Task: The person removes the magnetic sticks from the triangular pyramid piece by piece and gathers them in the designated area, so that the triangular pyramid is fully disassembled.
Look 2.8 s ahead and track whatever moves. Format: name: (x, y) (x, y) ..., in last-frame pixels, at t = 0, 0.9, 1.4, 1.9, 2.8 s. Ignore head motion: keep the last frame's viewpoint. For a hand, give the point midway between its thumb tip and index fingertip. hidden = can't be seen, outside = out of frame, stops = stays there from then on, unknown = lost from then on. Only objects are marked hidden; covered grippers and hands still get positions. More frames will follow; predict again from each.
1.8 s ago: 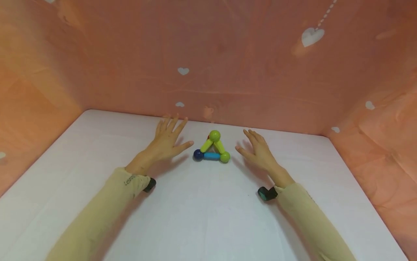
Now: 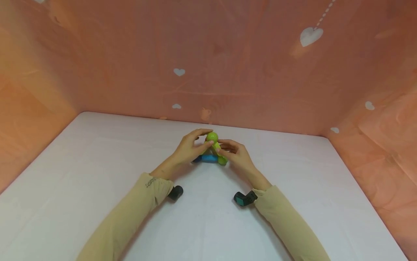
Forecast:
lime green magnetic ball: (212, 137) (212, 137) (204, 136) (197, 135) (184, 142)
yellow-green magnetic stick: hidden hidden hidden (205, 140) (196, 143)
yellow-green magnetic stick: (205, 149) (205, 149) (201, 149) (199, 150) (193, 153)
yellow-green magnetic stick: (218, 148) (217, 148) (220, 149) (227, 145) (238, 147)
left hand: (210, 137) (211, 138) (203, 136) (194, 133) (182, 140)
right hand: (216, 146) (214, 147) (216, 148) (224, 146) (235, 148)

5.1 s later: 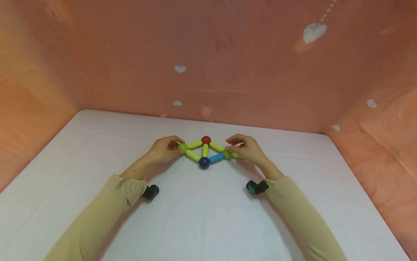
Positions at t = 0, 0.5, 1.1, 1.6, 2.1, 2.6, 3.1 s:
right hand: (225, 145) (208, 141) (195, 140) (191, 145) (191, 145) (194, 140) (195, 138)

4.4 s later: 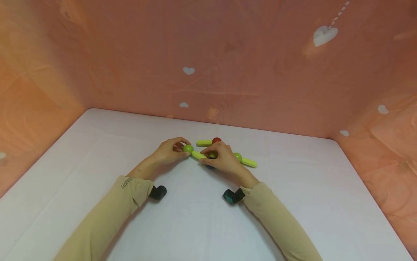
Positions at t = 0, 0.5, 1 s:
yellow-green magnetic stick: (199, 155) (199, 156) (206, 160)
right hand: (198, 158) (199, 159) (206, 162)

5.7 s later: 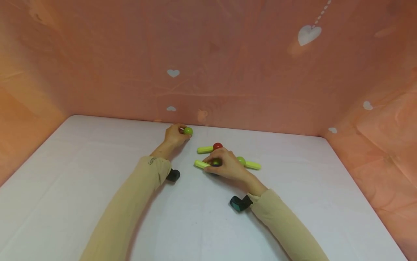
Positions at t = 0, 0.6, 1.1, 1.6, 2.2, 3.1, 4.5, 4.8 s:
left hand: (185, 132) (185, 132) (183, 132) (181, 134) (173, 141) (192, 154) stops
right hand: (201, 167) (202, 167) (201, 166) (202, 162) (214, 145) (210, 149) stops

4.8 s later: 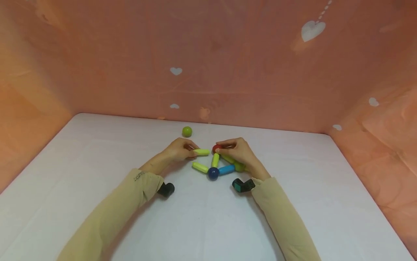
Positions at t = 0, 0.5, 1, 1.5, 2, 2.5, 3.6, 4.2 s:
yellow-green magnetic stick: (201, 152) (185, 151) (172, 148) (159, 146) stops
left hand: (194, 153) (177, 152) (165, 149) (153, 145) (151, 145) (151, 144) (186, 155) (196, 167)
right hand: (214, 148) (214, 148) (214, 148) (214, 148) (214, 148) (215, 146) (215, 163) (210, 171)

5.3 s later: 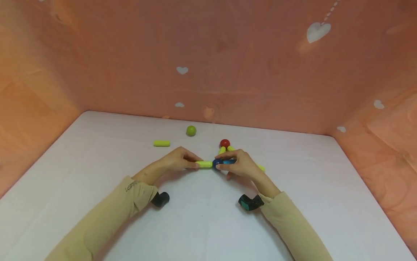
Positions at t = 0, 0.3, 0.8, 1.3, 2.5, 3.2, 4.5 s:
yellow-green magnetic stick: (205, 165) (192, 165) (172, 158) (161, 152) (161, 151) hidden (160, 151)
yellow-green magnetic stick: (262, 168) (262, 168) (262, 167) (262, 167) (263, 168) (259, 172) (252, 173)
left hand: (198, 165) (185, 165) (167, 159) (156, 152) (154, 148) (172, 149) (209, 161)
right hand: (214, 164) (215, 164) (215, 164) (215, 164) (215, 164) (212, 162) (219, 153)

